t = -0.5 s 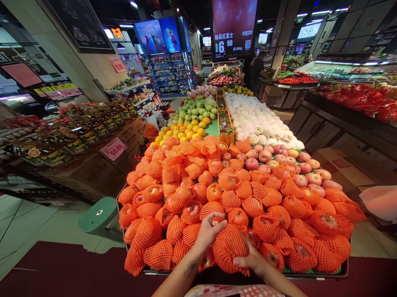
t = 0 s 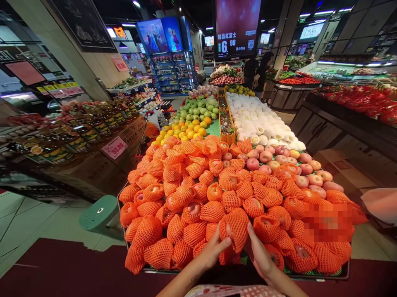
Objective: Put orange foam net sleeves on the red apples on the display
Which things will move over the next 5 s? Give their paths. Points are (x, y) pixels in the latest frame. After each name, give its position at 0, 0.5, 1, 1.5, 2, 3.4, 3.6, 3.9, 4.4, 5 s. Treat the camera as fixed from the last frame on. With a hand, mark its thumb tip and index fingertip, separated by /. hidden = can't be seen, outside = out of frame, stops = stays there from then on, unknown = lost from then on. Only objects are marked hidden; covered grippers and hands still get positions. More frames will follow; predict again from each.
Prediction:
red apple in orange foam net: (234, 230) (228, 240) (231, 244) (234, 233) (212, 187) (232, 180) (232, 180) (232, 180) (232, 180) hidden
red apple: hidden hidden hidden hidden hidden hidden (230, 158) (227, 154) (213, 197) (225, 203)
left hand: (227, 237)/(230, 223) (221, 246)/(225, 219) (230, 251)/(229, 217) (236, 261)/(233, 217) (215, 198)/(207, 180) unknown
right hand: (247, 226)/(238, 222) (241, 223)/(236, 221) (230, 247)/(227, 223) (238, 235)/(234, 229) (222, 235)/(227, 209) (226, 218)/(223, 209) (226, 224)/(224, 216) (223, 231)/(224, 217) (225, 228)/(226, 216) (226, 229)/(227, 216)

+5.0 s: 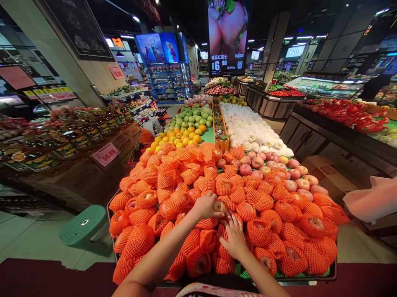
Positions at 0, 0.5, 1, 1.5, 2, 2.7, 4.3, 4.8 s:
red apple: (218, 208) (220, 216) (220, 220) (220, 213) (220, 217) (219, 223) (222, 220) (227, 235)
orange foam net sleeve: hidden (205, 155) (206, 207) (195, 227) (204, 238) (215, 274) (222, 223) (227, 238)
left hand: (224, 213)/(217, 201) (209, 166)/(210, 160) (195, 209)/(198, 206) (188, 226)/(189, 224) (195, 244)/(195, 242) (209, 245)/(217, 253) (215, 210)/(214, 216) (220, 220)/(214, 227)
right hand: (220, 235)/(221, 221) (219, 233)/(224, 229) (219, 226)/(220, 209) (222, 221)/(220, 205) (212, 233)/(212, 217) (217, 259)/(219, 255) (225, 210)/(223, 211) unknown

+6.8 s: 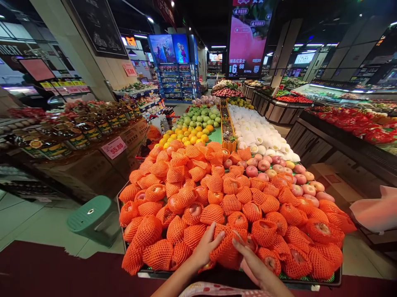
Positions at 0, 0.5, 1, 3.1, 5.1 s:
red apple: (227, 247) (221, 240) (219, 244) (214, 188) (214, 188)
orange foam net sleeve: (227, 247) (221, 240) (219, 242) (213, 185) (213, 185)
left hand: (224, 233)/(221, 224) (211, 223)/(218, 223) unknown
right hand: (231, 239)/(224, 232) (232, 237)/(229, 229) (230, 230)/(226, 229) unknown

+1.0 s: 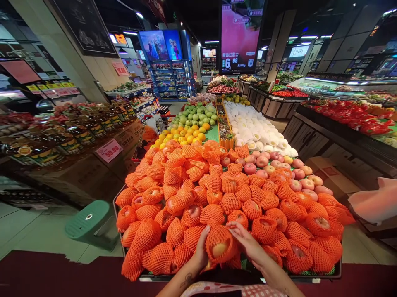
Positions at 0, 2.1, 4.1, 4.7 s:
red apple: (219, 246) (212, 188) (212, 188) hidden
orange foam net sleeve: (219, 244) (211, 185) (211, 185) hidden
red apple: hidden hidden (218, 153) (225, 194)

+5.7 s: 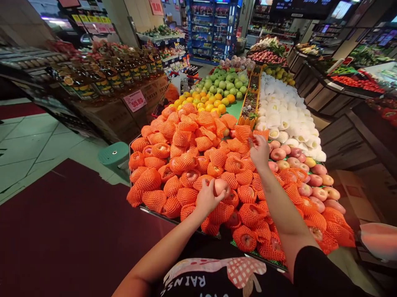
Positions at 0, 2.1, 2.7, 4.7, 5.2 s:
red apple: (220, 187) (219, 185) (222, 186) (205, 192) (210, 189)
orange foam net sleeve: (247, 136) (225, 217) (223, 188) (208, 196) (212, 192)
left hand: (223, 191)/(216, 181) (209, 202)/(203, 196) (214, 179)/(214, 177) (195, 173)/(201, 182) (199, 172)/(201, 174)

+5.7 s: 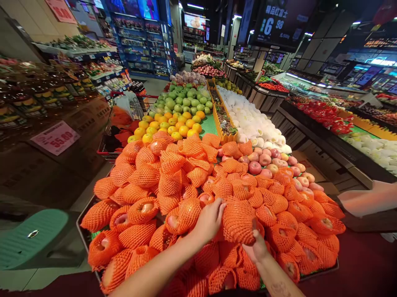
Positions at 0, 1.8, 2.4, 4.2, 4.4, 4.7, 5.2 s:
red apple: (238, 221) (224, 197) (224, 197) hidden hidden hidden hidden
orange foam net sleeve: (238, 221) (224, 195) (224, 195) hidden hidden hidden hidden
pale red-yellow apple: hidden hidden (223, 141) (235, 271) stops
orange foam net sleeve: hidden (197, 147) (198, 146) outside outside outside (222, 280)
left hand: (228, 204)/(224, 210) (199, 160)/(197, 155) (201, 161)/(199, 155) outside/(258, 294) outside/(256, 293) outside/(222, 294) (212, 257)/(205, 261)
right hand: (253, 225)/(236, 216) (207, 153)/(205, 142) (219, 150)/(226, 136) (261, 292)/(262, 290) (262, 273)/(263, 265) unknown

